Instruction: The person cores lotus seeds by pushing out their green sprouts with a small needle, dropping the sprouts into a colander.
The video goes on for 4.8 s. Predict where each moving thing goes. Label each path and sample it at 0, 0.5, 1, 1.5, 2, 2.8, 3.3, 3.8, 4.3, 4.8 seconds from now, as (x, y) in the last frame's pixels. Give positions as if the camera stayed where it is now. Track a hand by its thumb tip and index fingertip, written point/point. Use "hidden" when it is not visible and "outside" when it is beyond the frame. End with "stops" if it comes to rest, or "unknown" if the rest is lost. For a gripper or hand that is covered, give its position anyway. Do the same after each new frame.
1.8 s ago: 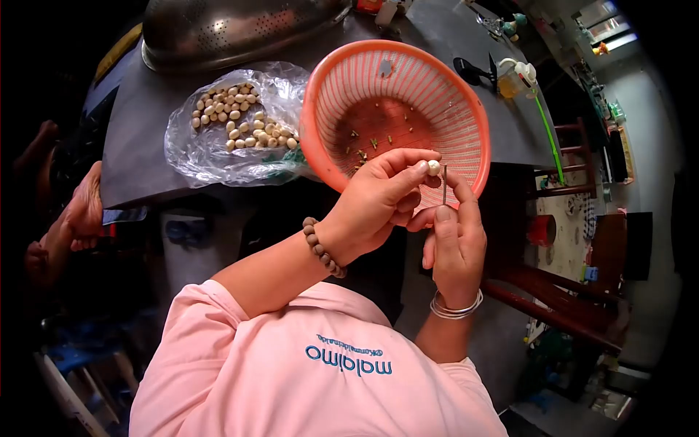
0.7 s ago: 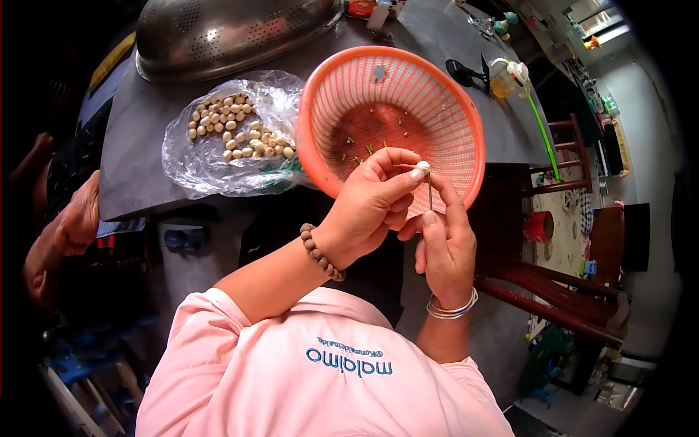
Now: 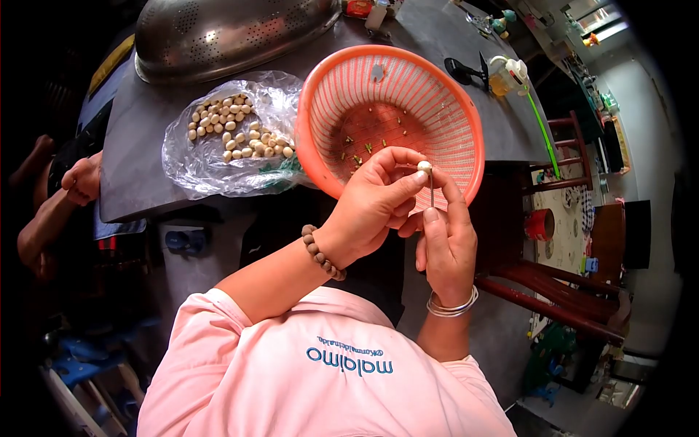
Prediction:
thin metal coring needle: (433, 193) (433, 192) (432, 193) (427, 191) (427, 193) (425, 195) (423, 206) (418, 204) (424, 191) (412, 192)
cream lotus seed: (424, 168) (425, 170) (422, 163) (420, 162) (420, 162) (419, 164) (419, 176) (416, 173) (423, 172) (408, 173)
green lotus sprout: hidden hidden hidden hidden hidden hidden hidden hidden (429, 167) (413, 160)
left hand: (421, 168)/(424, 164) (412, 164)/(421, 161) (412, 164)/(417, 158) (407, 156)/(412, 155) (411, 160)/(413, 156) (411, 158)/(418, 152) (412, 174)/(421, 165) (409, 174)/(419, 166) (416, 170)/(426, 162) (409, 157)/(416, 150)
right hand: (434, 210)/(436, 172) (434, 211)/(436, 171) (434, 213)/(436, 172) (430, 210)/(430, 170) (430, 213)/(430, 171) (427, 217)/(429, 175) (426, 227)/(424, 189) (422, 223)/(420, 187) (425, 198)/(426, 185) (408, 199)/(415, 182)

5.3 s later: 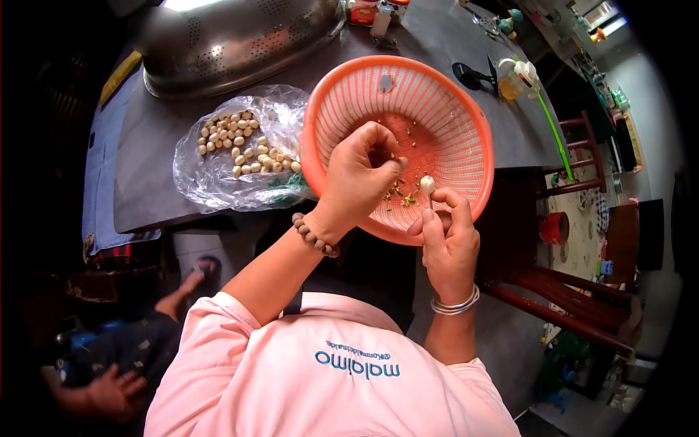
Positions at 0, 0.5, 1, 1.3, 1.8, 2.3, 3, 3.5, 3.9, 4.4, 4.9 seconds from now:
thin metal coring needle: (430, 203) (420, 207) (397, 219) (401, 209) (398, 205) (398, 204) (398, 204) (397, 208) (388, 208) (391, 210) (385, 212)
left hand: (403, 159)/(404, 145) (424, 191)/(423, 182) (256, 136)/(259, 126) (249, 158)/(244, 147) (225, 152)/(224, 146) (227, 162)/(225, 157) (226, 168)/(227, 161) (238, 136)/(245, 127) (242, 139)/(238, 134) (235, 144)/(235, 139) (239, 150)/(235, 139)
right hand: (429, 211)/(432, 196) (420, 213)/(423, 192) (398, 232)/(396, 207) (403, 228)/(403, 203) (400, 224)/(399, 200) unknown

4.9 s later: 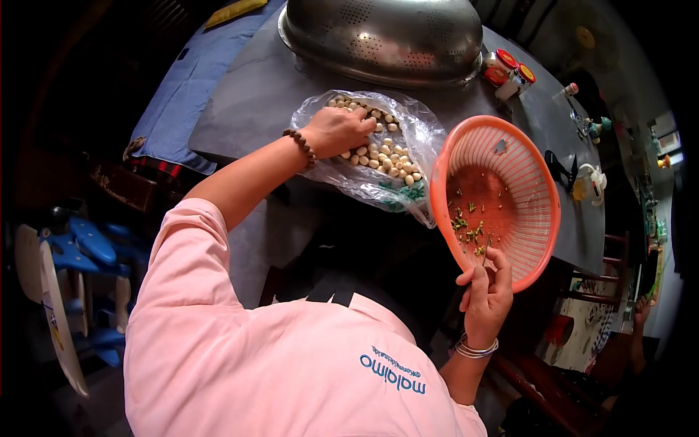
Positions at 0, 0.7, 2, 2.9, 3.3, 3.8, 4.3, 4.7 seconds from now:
thin metal coring needle: (485, 252) hidden hidden (496, 269) (495, 264) (494, 261) stops
handful of lotus seeds: hidden hidden hidden (348, 116) (340, 112) (335, 114) (380, 137) (422, 163)
left hand: (364, 139)/(365, 127) (342, 88)/(343, 94) (347, 122)/(351, 115) (350, 113)/(351, 110) (343, 103)/(343, 101) (342, 97)/(346, 95) (332, 135)/(334, 130) (346, 120)/(352, 112)

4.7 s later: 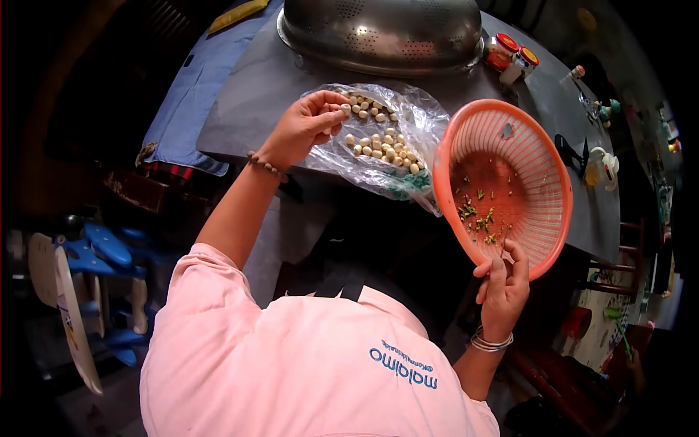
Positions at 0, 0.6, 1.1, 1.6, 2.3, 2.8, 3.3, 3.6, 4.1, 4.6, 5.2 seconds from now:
thin metal coring needle: (503, 245) (514, 244) (527, 243) (525, 241) (521, 240) stops
cream lotus seed: (345, 110) (514, 175) (528, 213) stops
handful of lotus seeds: (420, 149) (493, 196) (508, 229) (508, 233) (507, 230) (506, 223) (506, 229) (507, 230) (505, 226) (505, 226) hidden
left hand: (341, 111)/(348, 103) (504, 165)/(520, 172) (522, 200)/(536, 215) (522, 203)/(533, 219) (522, 203)/(532, 207) (524, 202)/(532, 201) (520, 198)/(530, 210) (522, 200)/(530, 212) (522, 206)/(531, 205) (520, 200)/(529, 204) (520, 207)/(529, 205)
right hand: (500, 258)/(502, 241) (507, 258)/(519, 233) (523, 256)/(537, 226) (521, 256)/(534, 224) (516, 256)/(528, 226) (512, 258)/(526, 223) stops

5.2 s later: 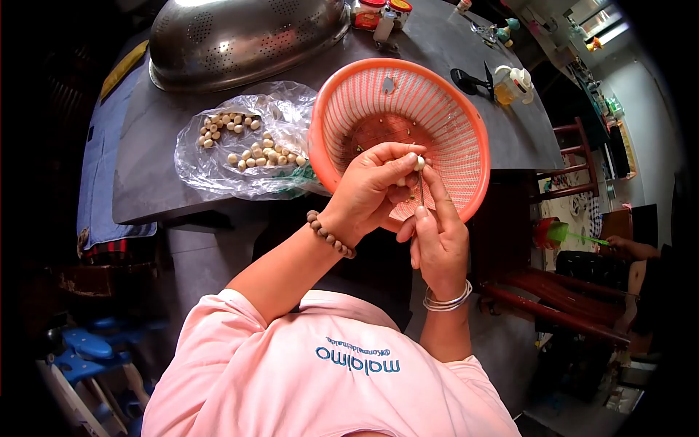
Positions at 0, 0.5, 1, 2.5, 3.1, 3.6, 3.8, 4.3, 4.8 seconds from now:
thin metal coring needle: (422, 191) (421, 190) (418, 185) (423, 189) (424, 188) (435, 187) (438, 186) (450, 171) (445, 167)
cream lotus seed: (419, 163) (420, 163) (418, 160) (423, 164) (423, 164) (434, 163) (437, 163) (451, 147) (441, 146)
handful of lotus seeds: hidden hidden hidden (395, 169) (402, 171) (406, 172) (406, 173) (400, 168) (390, 152)
left hand: (409, 156)/(421, 150) (412, 160)/(420, 150) (411, 158)/(419, 149) (416, 158)/(420, 155) (415, 153)/(420, 151) (414, 143)/(417, 146) (413, 144)/(416, 145) (416, 151)/(415, 140) (413, 150)/(414, 134)
right hand: (424, 214)/(426, 172) (424, 211)/(422, 174) (420, 204)/(419, 168) (418, 204)/(427, 173) (422, 204)/(429, 172) (434, 202)/(443, 169) (435, 205)/(439, 172) (447, 188)/(454, 155) (445, 182)/(447, 152)

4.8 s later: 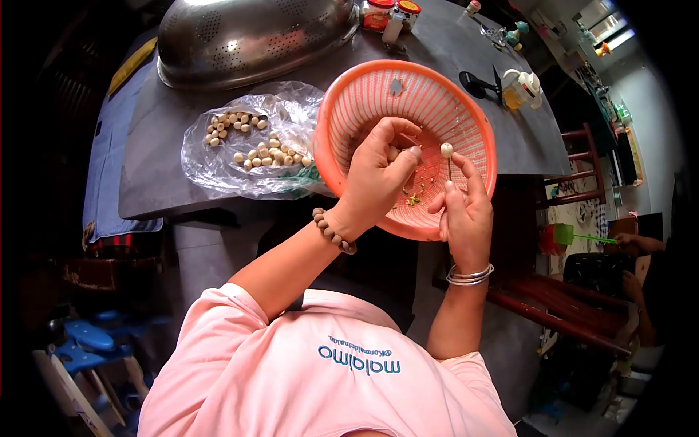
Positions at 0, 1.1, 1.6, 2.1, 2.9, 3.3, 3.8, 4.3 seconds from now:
thin metal coring needle: (450, 172) (430, 183) (427, 181) (402, 191) (431, 189) stops
cream lotus seed: hidden hidden hidden (342, 142) (421, 159) stops
handful of lotus seeds: (394, 155) hidden hidden (328, 167) (401, 184) stops
left hand: (418, 153)/(419, 138) (271, 148)/(272, 140) (264, 144)/(261, 140) (333, 138)/(353, 128) (404, 149)/(425, 155) (408, 152)/(422, 159) (410, 153)/(422, 150) (411, 153)/(426, 157)
right hand: (449, 187)/(452, 156) (431, 203)/(436, 163) (429, 201)/(431, 161) (403, 212)/(403, 172) (430, 206)/(432, 170) stops

